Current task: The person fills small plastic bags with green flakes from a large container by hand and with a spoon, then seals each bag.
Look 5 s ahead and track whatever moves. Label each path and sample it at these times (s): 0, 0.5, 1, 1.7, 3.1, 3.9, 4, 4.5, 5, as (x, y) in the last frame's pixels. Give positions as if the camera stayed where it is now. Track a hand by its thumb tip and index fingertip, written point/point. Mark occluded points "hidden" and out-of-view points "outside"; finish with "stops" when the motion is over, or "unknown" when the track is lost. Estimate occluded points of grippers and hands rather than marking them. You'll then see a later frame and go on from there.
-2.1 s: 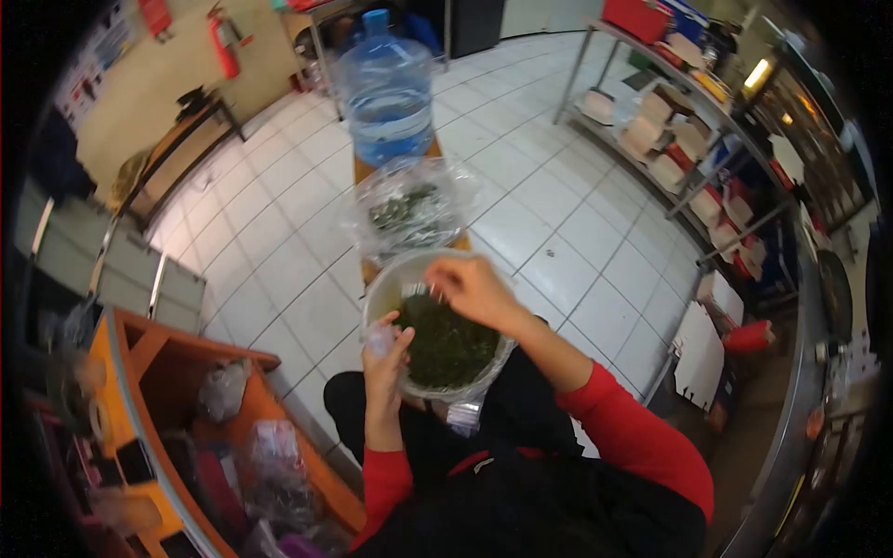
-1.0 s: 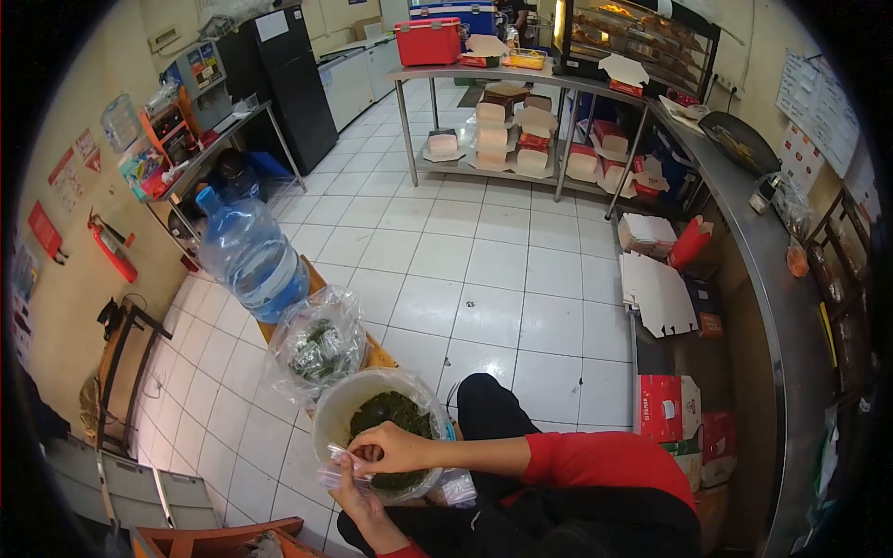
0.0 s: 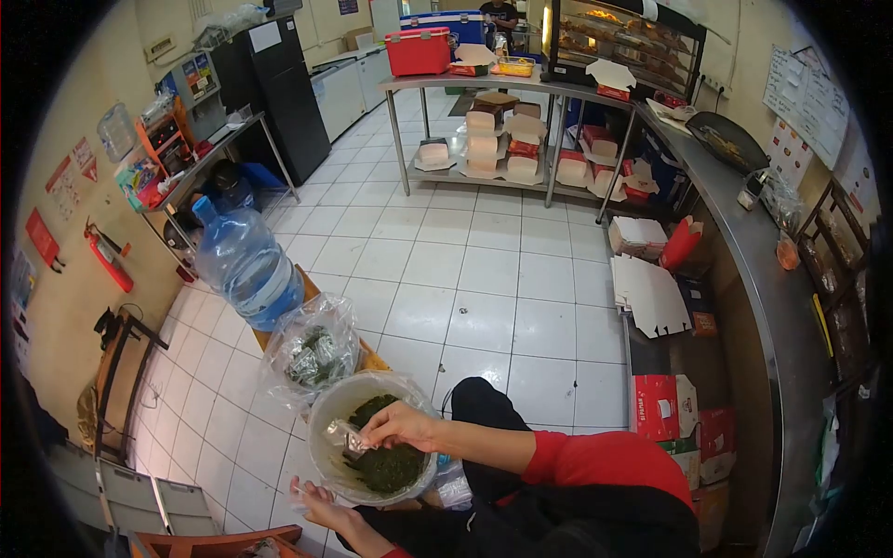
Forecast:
bunch of small empty zip bags: (303, 498) (341, 482) (339, 475) (300, 503) (345, 470) (346, 460) (345, 462) (330, 477) (332, 480)
long black spoon: hidden hidden hidden (399, 437) (369, 396) hidden hidden hidden hidden
small clear zip bag: (345, 435) (344, 449) (344, 459) (311, 482) (345, 453) (353, 439) (349, 446) (352, 447) (354, 456)
left hand: (304, 483)/(296, 477) (354, 457)/(355, 456) (352, 459)/(338, 464) (312, 476)/(289, 472) (355, 460)/(328, 447) (361, 447)/(340, 445) (358, 447)/(334, 444) (338, 452)/(339, 449) (339, 458)/(335, 449)
right hand: (365, 440)/(366, 441) (364, 457)/(367, 453) (355, 457)/(365, 457) (389, 420)/(378, 428) (366, 393)/(371, 404) (375, 431)/(345, 429) (368, 436)/(351, 436) (354, 430)/(357, 426) (352, 440)/(349, 440)

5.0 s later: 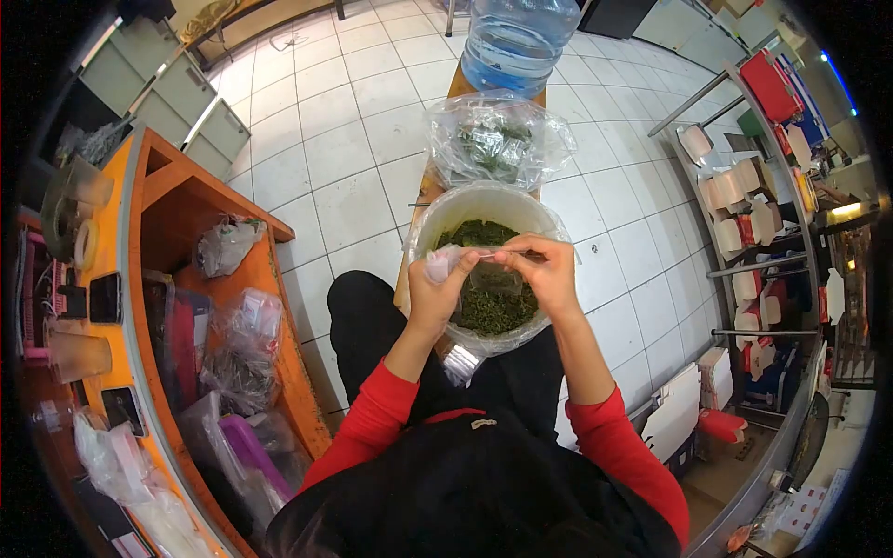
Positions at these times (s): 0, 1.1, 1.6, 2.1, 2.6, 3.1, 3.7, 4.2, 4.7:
bunch of small empty zip bags: (441, 264) (466, 255) (444, 253) (436, 268) (456, 289) (464, 296) (447, 278) (366, 258) (421, 256)
small clear zip bag: hidden hidden hidden (503, 251) (476, 295) (483, 282) (475, 267) (394, 261) (449, 250)
left hand: (478, 257)/(479, 244) (482, 254)/(472, 250) (464, 249)/(459, 238) (481, 265)/(470, 263) (475, 294)/(472, 290) (477, 301)/(467, 301) (478, 286)/(474, 243) (419, 260)/(385, 237) (460, 263)/(443, 239)
right hand: (504, 256)/(501, 253) (494, 259)/(508, 253) (481, 286)/(487, 272) (496, 283)/(503, 279) (482, 302)/(494, 298) (485, 308)/(498, 313) (491, 257)/(487, 275) (476, 265)/(472, 259) (496, 294)/(496, 301)

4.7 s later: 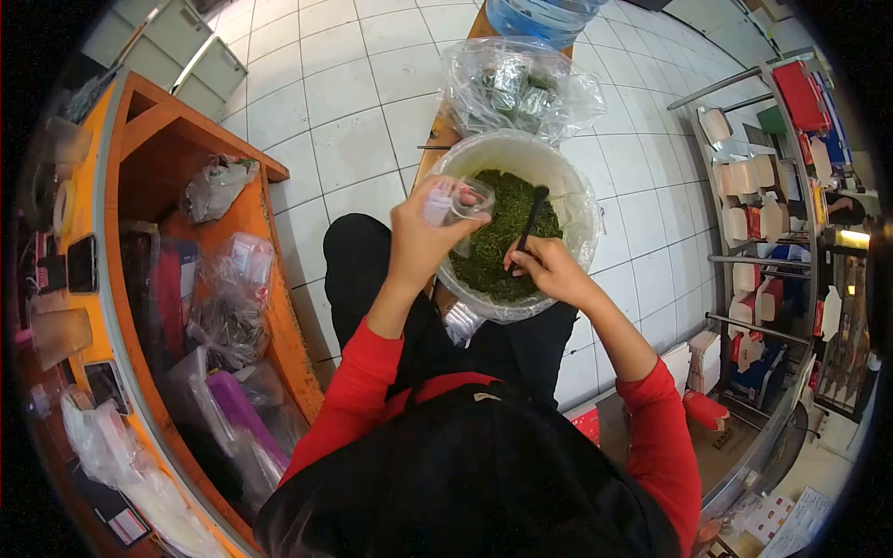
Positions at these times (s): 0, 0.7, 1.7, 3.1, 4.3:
bunch of small empty zip bags: (438, 206) (492, 210) (473, 221) (457, 209) (487, 198)
long black spoon: (530, 223) (604, 267) (546, 273) stops
small clear zip bag: (472, 202) (516, 212) (529, 230) (525, 221) hidden
left hand: (483, 219)/(465, 190) (523, 227)/(505, 201) (526, 222)/(523, 211) (504, 207)/(505, 202) (512, 198)/(504, 172)
right hand: (515, 254)/(514, 262) (568, 231)/(568, 217) (541, 225)/(550, 219) (533, 209)/(530, 208) (528, 201)/(527, 195)

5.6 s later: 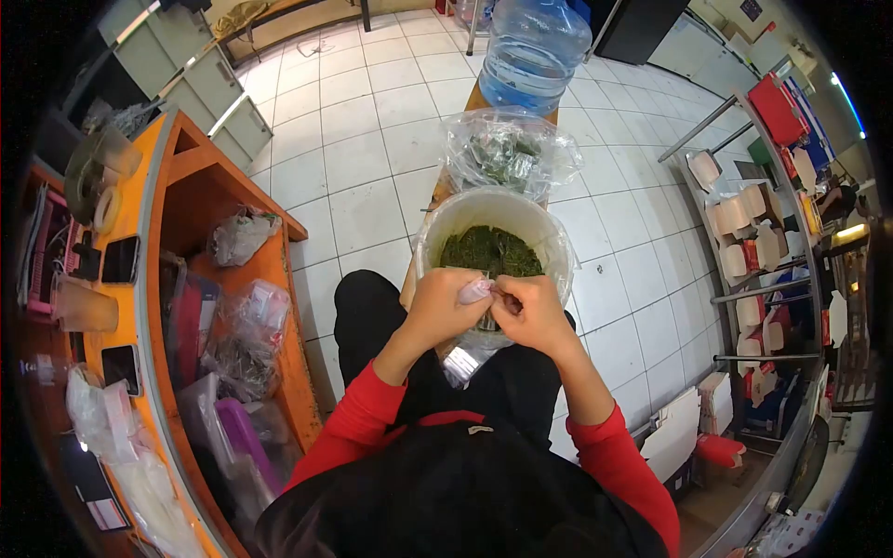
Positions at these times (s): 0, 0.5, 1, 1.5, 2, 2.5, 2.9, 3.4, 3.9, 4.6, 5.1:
bunch of small empty zip bags: (473, 292) (465, 268) (388, 233) (393, 236) (426, 240) (477, 251) (472, 250) (461, 250) (454, 258) (438, 252) (455, 249)
long black spoon: (491, 255) (491, 255) (491, 255) (476, 216) (491, 244) (531, 208) (522, 244) hidden hidden (465, 270) (465, 270)
small clear zip bag: (490, 306) (490, 274) (420, 229) (418, 230) (447, 237) (494, 250) (493, 248) (491, 238) (503, 260) (529, 191) hidden
left hand: (488, 292)/(480, 286) (474, 267)/(474, 257) (434, 228)/(419, 200) (425, 231)/(413, 207) (448, 239)/(440, 214) (488, 257)/(479, 239) (486, 256)/(474, 233) (494, 253)/(469, 209) (489, 251)/(490, 252) (450, 231)/(457, 227) (484, 240)/(477, 240)
right hand: (494, 297)/(501, 299) (512, 276)/(522, 279) (498, 264)/(497, 263) (497, 244)/(495, 239) (504, 273)/(503, 271) (558, 229)/(570, 222) (523, 267)/(532, 250) (513, 248)/(512, 242) (516, 254)/(520, 252) (545, 189)/(550, 168) (487, 263)/(489, 256)

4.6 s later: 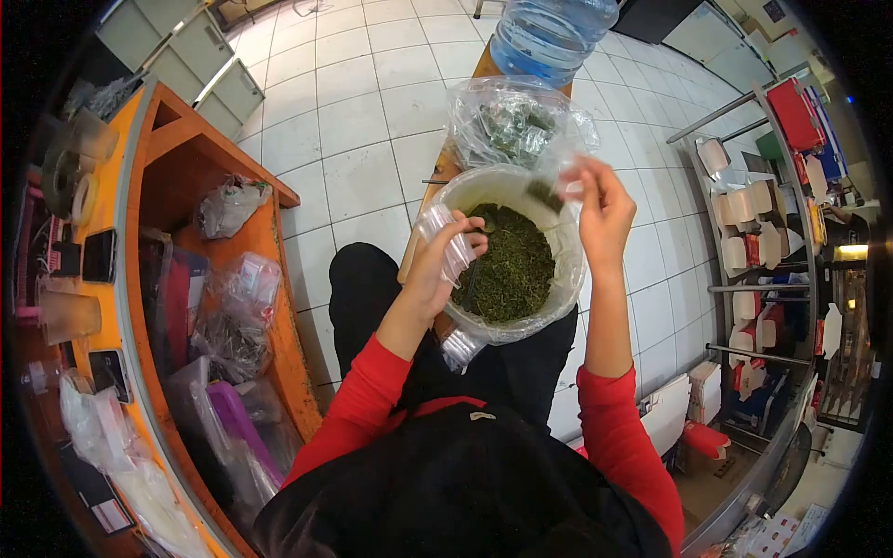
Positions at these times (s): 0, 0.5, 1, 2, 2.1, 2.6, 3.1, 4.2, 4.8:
bunch of small empty zip bags: (446, 240) (466, 239) (425, 239) (489, 259) (489, 263) (478, 227) (371, 210) (489, 238) (491, 243)
long black spoon: (472, 265) (472, 265) (472, 265) (472, 265) (472, 265) hidden hidden (546, 226) hidden
small clear zip bag: hidden hidden (543, 241) (517, 255) (517, 254) (508, 221) (405, 193) (516, 231) (519, 233)
left hand: (461, 218)/(467, 212) (500, 232)/(491, 229) (467, 221)/(461, 240) (503, 267)/(488, 269) (499, 270)/(487, 265) (503, 239)/(505, 194) (430, 205)/(402, 163) (516, 252)/(500, 222) (522, 243)/(496, 198)
right hand: (571, 179)/(578, 156) (499, 254)/(502, 246) (545, 242)/(551, 245) (534, 266)/(543, 274) (535, 264)/(544, 274) (526, 214)/(525, 231) (486, 243)/(482, 236) (544, 245)/(549, 229) (535, 248)/(530, 242)

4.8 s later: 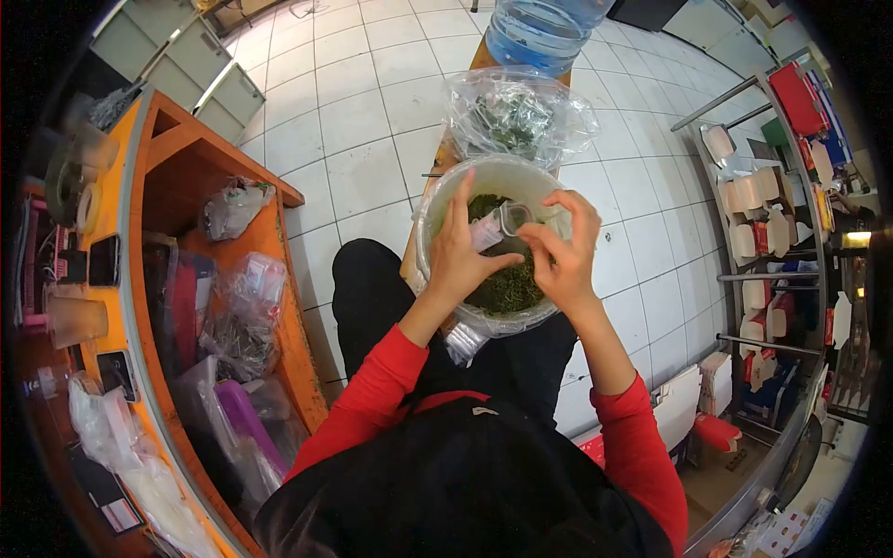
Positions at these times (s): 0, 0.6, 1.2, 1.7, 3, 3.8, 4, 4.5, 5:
bunch of small empty zip bags: (486, 233) (463, 226) (450, 208) (474, 226) (479, 247) (470, 243) (458, 236) (332, 213) (338, 211)
long black spoon: hidden hidden (477, 262) (477, 262) (477, 262) (477, 262) (477, 262) (477, 262) (458, 259)
small clear zip bag: hidden hidden hidden hidden (508, 217) (506, 224) (490, 224) (368, 200) (363, 189)
left hand: (518, 232)/(489, 187) (499, 224)/(496, 217) (476, 202)/(480, 203) (486, 204)/(496, 187) (488, 248)/(493, 246) (492, 232)/(502, 212) (485, 228)/(488, 192) (386, 190)/(356, 168) (386, 185)/(354, 163)
right hand: (530, 237)/(525, 230) (525, 220)/(534, 218) (536, 193)/(529, 189) (493, 231)/(499, 214) (507, 249)/(513, 252) (525, 221)/(527, 232) (507, 214)/(509, 228) (496, 239)/(491, 233) (475, 275)/(470, 259)

